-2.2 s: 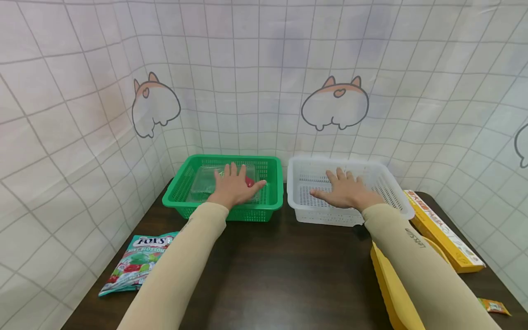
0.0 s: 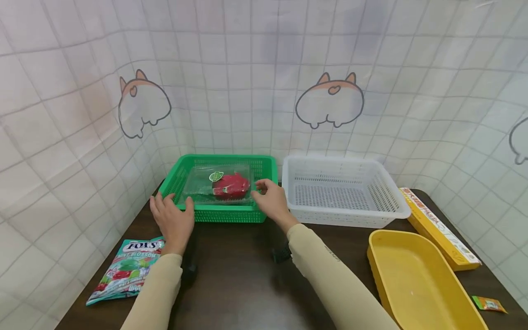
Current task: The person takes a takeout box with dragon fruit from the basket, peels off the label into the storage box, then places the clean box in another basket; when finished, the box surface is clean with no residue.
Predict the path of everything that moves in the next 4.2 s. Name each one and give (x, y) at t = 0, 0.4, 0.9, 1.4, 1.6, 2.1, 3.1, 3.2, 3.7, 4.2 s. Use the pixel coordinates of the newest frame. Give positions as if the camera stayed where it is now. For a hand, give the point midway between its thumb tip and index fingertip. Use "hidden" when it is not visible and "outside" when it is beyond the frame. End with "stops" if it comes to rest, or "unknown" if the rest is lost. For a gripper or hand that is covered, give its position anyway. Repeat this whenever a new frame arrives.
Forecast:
clear takeout box with dragon fruit: (218, 184) (218, 184) (218, 184) (217, 184) (216, 184) (219, 183) (222, 173) (224, 173) (242, 190) (259, 212)
round green label sticker: (215, 176) (215, 176) (217, 176) (214, 175) (214, 176) (216, 175) (221, 161) (223, 160) (245, 176) (262, 198)
right hand: (253, 187) (249, 183) (248, 184) (245, 188) (242, 187) (245, 184) (252, 175) (255, 174) (278, 195) (298, 218)

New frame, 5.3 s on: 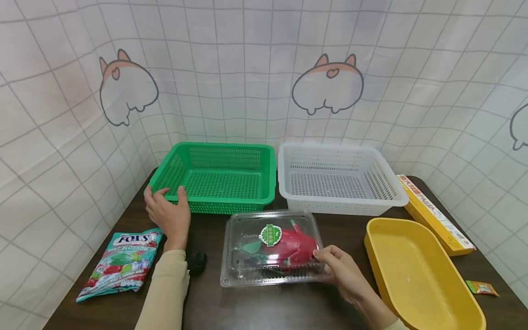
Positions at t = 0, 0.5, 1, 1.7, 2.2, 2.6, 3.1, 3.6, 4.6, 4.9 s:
round green label sticker: (271, 235) (274, 232) (274, 231) (274, 231) (274, 231) (274, 231) (274, 231) (273, 231) (272, 227) (275, 215)
left hand: (179, 189) (179, 189) (181, 187) (211, 213) (238, 225) (237, 227) (234, 231) stops
right hand: (314, 250) (315, 244) (315, 237) (316, 239) (317, 235) (307, 233) (285, 229) (279, 228) (278, 223) (279, 216)

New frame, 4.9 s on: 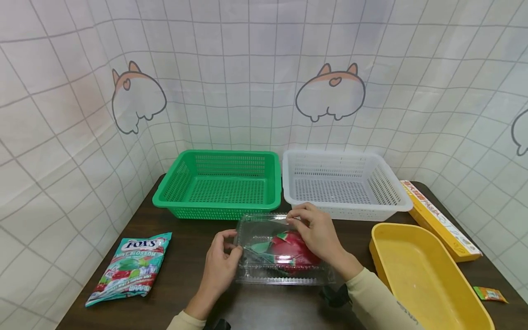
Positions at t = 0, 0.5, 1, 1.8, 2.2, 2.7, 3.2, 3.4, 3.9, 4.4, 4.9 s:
round green label sticker: (280, 220) (312, 229) (390, 240) (410, 252) (405, 255) (405, 259) (409, 267) stops
right hand: (284, 221) (317, 228) (394, 239) (408, 252) (407, 253) (405, 254) (408, 263) (407, 263) (412, 249) (369, 259) (327, 250)

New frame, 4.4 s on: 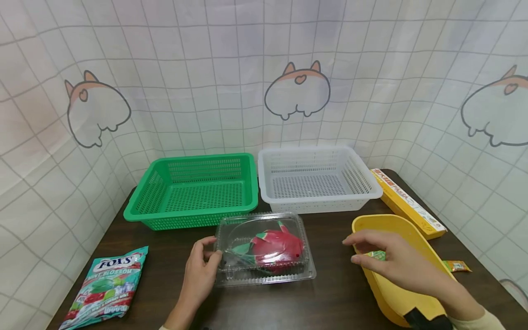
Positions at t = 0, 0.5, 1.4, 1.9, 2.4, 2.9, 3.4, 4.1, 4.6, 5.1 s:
clear takeout box with dragon fruit: (264, 248) (265, 248) (264, 247) (264, 247) (262, 248) (263, 252) (272, 254) (323, 211) (342, 174) (327, 163)
left hand: (220, 240) (220, 240) (220, 239) (220, 238) (211, 234) (211, 234) (211, 233) (247, 227) (281, 212) (287, 208)
right hand: (344, 248) (305, 244) (296, 230) (296, 233) (299, 236) (299, 244) (312, 253) (363, 218) (371, 180) (351, 163)

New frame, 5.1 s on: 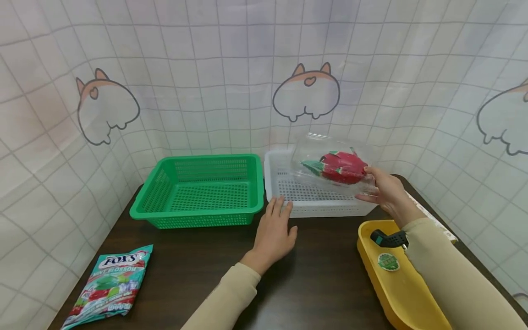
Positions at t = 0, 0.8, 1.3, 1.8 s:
clear takeout box with dragon fruit: (334, 167) (317, 179) stops
right hand: (359, 167) (343, 173) (346, 178) unknown

